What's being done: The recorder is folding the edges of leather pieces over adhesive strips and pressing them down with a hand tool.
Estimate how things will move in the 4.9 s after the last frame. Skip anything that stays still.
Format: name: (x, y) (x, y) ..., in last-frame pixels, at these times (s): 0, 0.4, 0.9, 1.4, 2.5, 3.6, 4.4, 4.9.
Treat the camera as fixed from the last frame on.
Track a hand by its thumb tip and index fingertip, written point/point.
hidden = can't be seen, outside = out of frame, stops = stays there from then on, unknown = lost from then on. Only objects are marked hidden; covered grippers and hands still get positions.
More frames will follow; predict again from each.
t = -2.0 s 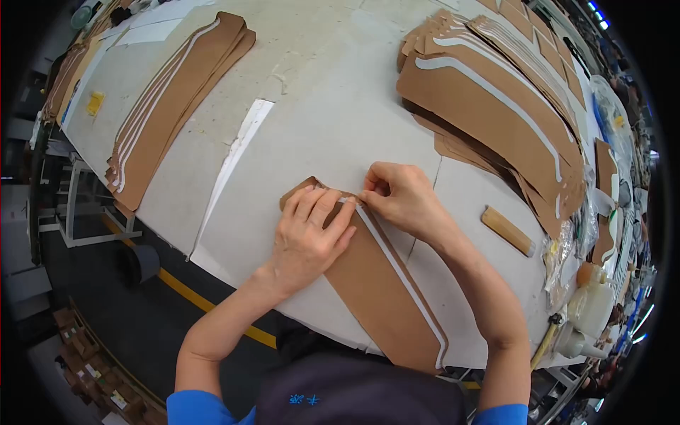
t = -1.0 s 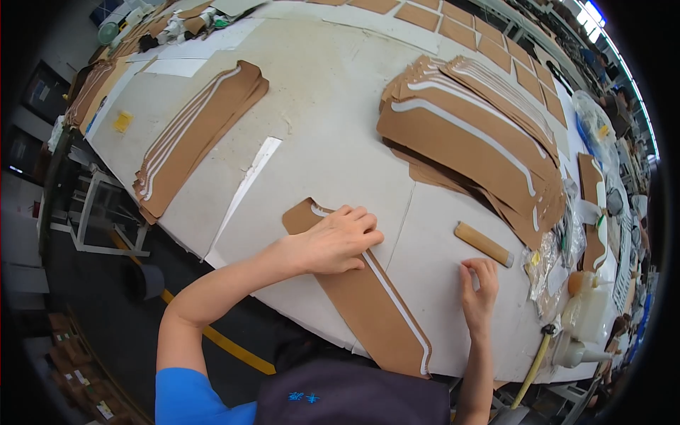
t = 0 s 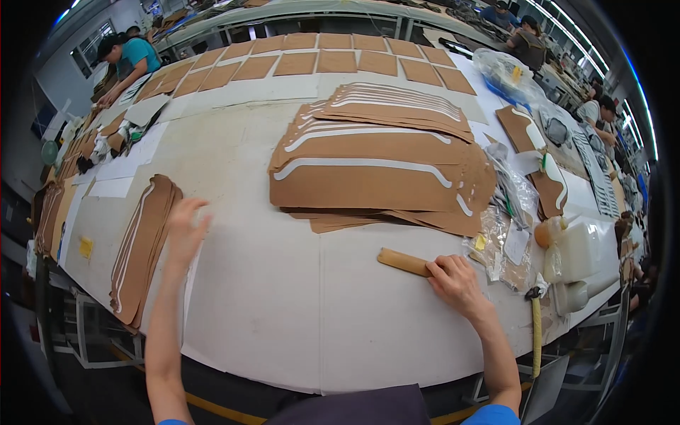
brown leather piece with white strip: (363, 185) (363, 185) (366, 189) (363, 189) (310, 317) (318, 317) (306, 316) (304, 317)
flat bamboo pressing tool: (414, 265) (455, 278) (455, 272) stops
left hand: (209, 216)/(205, 204) (427, 207)/(430, 191) (410, 211)/(418, 197) (423, 199)/(420, 190) (381, 305)/(387, 290) (379, 307)/(386, 309) (368, 316)/(375, 304) (366, 317)/(378, 303)
right hand: (433, 279)/(430, 266) (464, 299)/(469, 285) (450, 204)/(449, 197) (435, 182)/(431, 189) (395, 310)/(394, 303) (405, 313)/(397, 309) (403, 313)/(387, 300) (408, 322)/(393, 304)

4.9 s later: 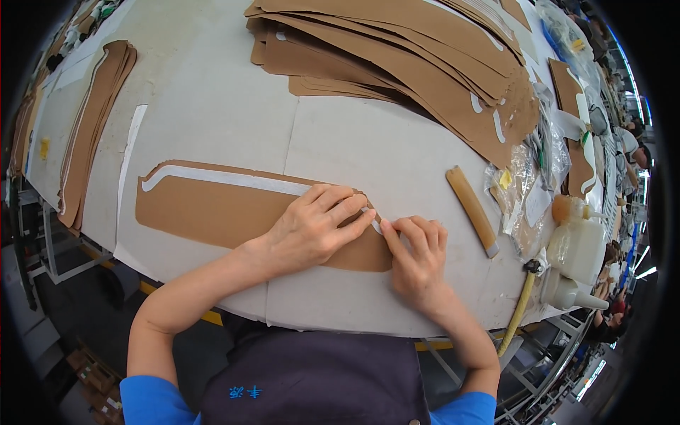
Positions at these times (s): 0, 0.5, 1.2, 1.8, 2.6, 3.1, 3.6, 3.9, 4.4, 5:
brown leather piece with white strip: (260, 215) (314, 229) (284, 232) (280, 230) (275, 236) (278, 229) (278, 228) (285, 231) (283, 211) (247, 194)
flat bamboo pressing tool: (472, 211) (472, 211) (472, 211) (472, 211) (472, 211) (472, 211) (472, 211) (472, 211) (473, 196) (416, 242)
left hand: (346, 229)/(367, 215) (210, 202)/(214, 182) (203, 189)/(192, 172) (214, 209)/(205, 190) (205, 205)/(202, 187) (204, 210)/(206, 183) (204, 212)/(211, 186) (199, 215)/(205, 194) (163, 155)/(162, 149) (333, 248)/(339, 232)
right hand: (398, 249)/(387, 221) (469, 271)/(466, 258) (230, 179)/(226, 177) (230, 178)/(222, 182) (239, 194)/(213, 187) (244, 175)/(228, 176) (252, 179)/(223, 181) (245, 190)/(211, 191) (470, 198)/(476, 178) (388, 249)/(378, 222)

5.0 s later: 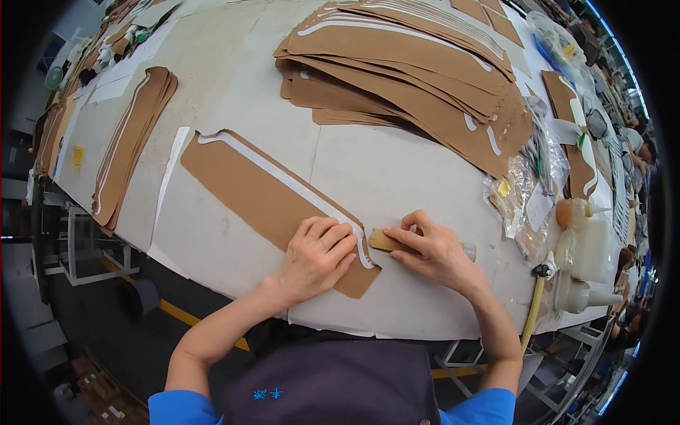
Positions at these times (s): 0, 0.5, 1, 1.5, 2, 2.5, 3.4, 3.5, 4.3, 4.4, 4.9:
brown leather piece with white strip: (276, 207) (270, 211) (270, 215) (270, 217) (269, 217) (271, 218) (270, 212) (271, 211) (264, 208) (261, 206) (254, 201)
flat bamboo pressing tool: (422, 245) (416, 250) (414, 250) (414, 242) (410, 229) (401, 215) (362, 177) (360, 175) (311, 140) (300, 132) (277, 121)
left hand: (350, 256)/(354, 240) (345, 267)/(356, 246) (344, 275)/(353, 254) (341, 279)/(351, 254) (342, 282)/(350, 255) (343, 283)/(346, 256) (321, 251)/(313, 223) (320, 251)/(313, 223) (284, 219)/(278, 196) (276, 207)/(270, 183) (261, 186)/(247, 162)
right hand: (398, 256)/(388, 231) (394, 270)/(378, 245) (390, 274)/(376, 248) (393, 270)/(379, 252) (387, 263)/(376, 249) (378, 253)/(371, 243) (354, 222)/(342, 213) (353, 221)/(341, 212) (319, 185)/(302, 177) (311, 177)/(291, 168) (296, 166)/(276, 157)

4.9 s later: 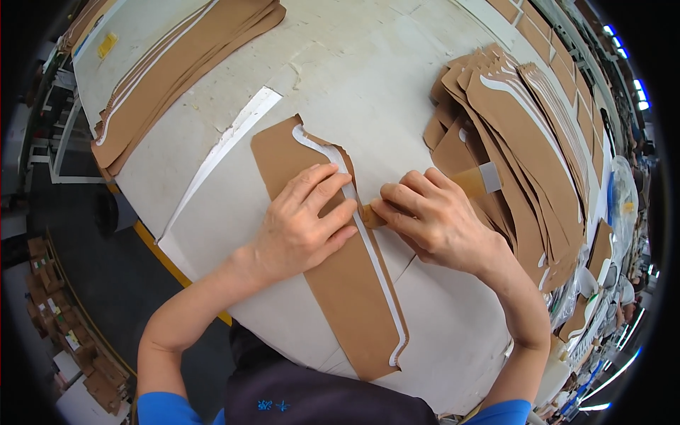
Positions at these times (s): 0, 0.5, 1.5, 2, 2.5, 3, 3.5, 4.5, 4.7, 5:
brown leather piece with white strip: (335, 246) (334, 245) (330, 276) (335, 289) (333, 290) (333, 290) (329, 292) (334, 296) (334, 302) (337, 303)
flat bamboo pressing tool: (431, 195) (424, 175) (416, 187) (419, 206) (414, 192) (412, 187) (400, 169) (406, 331) stops
left hand: (347, 227)/(349, 196) (342, 225)/(339, 177) (342, 257)/(335, 215) (345, 276)/(340, 232) (344, 278)/(340, 235) (341, 281)/(338, 241) (338, 283)/(337, 242) (320, 245)/(335, 204) (318, 238)/(332, 204) (297, 254)/(303, 244)
right hand: (401, 232)/(387, 211) (397, 212)/(380, 193) (387, 226)/(370, 205) (389, 242)/(378, 224) (385, 231)/(370, 214) (376, 229)/(369, 217) (363, 219)/(354, 209) (362, 336)/(364, 305) (357, 331)/(360, 301) (356, 326)/(362, 297)

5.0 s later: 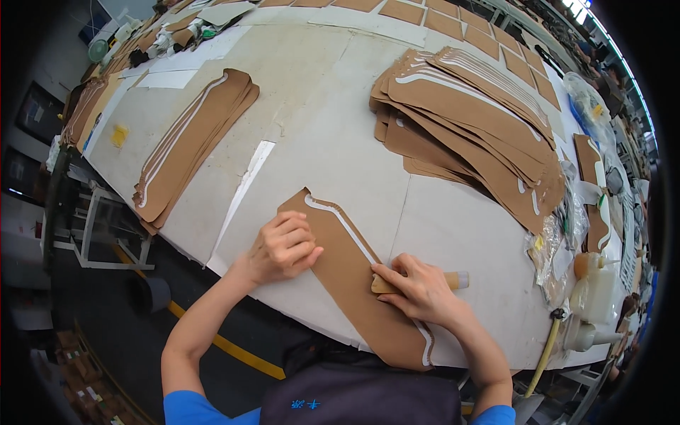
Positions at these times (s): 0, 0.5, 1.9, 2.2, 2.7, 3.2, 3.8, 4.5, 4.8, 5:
brown leather piece with white strip: (358, 280) (363, 291) (190, 139) stops
brown leather piece with white strip: (470, 110) (470, 110) (454, 113) (459, 116) (454, 113) (451, 110) (95, 20) (407, 255) (392, 247) (398, 246)
flat bamboo pressing tool: (421, 282) (481, 276) (525, 281) stops
left hand: (315, 250)/(316, 238) (348, 248)/(344, 236) (497, 149)/(504, 143) (496, 152)/(501, 144) (493, 150)/(498, 141) (496, 142)/(497, 136) (125, 35)/(132, 22) (432, 253)/(444, 238) (285, 133)/(302, 113) (395, 189)/(411, 172)
right hand: (381, 298)/(374, 267) (467, 282)/(474, 258) (514, 219)/(521, 207) (512, 180)/(516, 169) (508, 176)/(515, 166) (502, 173)/(513, 160) (502, 181)/(514, 165) (466, 277)/(461, 272) (464, 282)/(462, 273) (472, 280)/(470, 271)

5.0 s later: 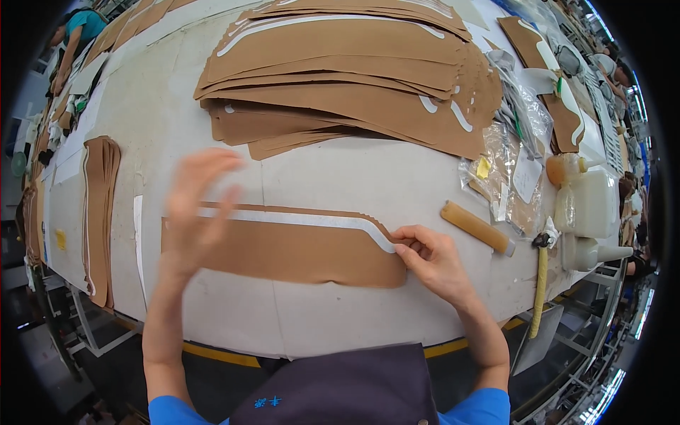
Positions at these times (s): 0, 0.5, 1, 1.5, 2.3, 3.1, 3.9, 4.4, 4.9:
brown leather piece with white strip: (283, 244) (283, 248) (286, 251) (285, 251) (271, 244) (301, 257) (291, 258) (289, 257) (285, 256)
left hand: (231, 197)/(234, 171) (382, 244)/(382, 236) (377, 238)/(375, 239) (363, 240)/(378, 240) (346, 251)/(364, 239) (232, 235)/(218, 212) (224, 248)/(218, 239) (219, 246)/(214, 231) (219, 251)/(215, 229)
right hand: (396, 248)/(392, 235) (395, 246)/(393, 240) (396, 249)/(391, 241) (398, 264)/(388, 248) (404, 259)/(388, 239) (264, 233)/(245, 225) (240, 216)/(228, 221) (252, 217)/(228, 229) (249, 213)/(230, 217)

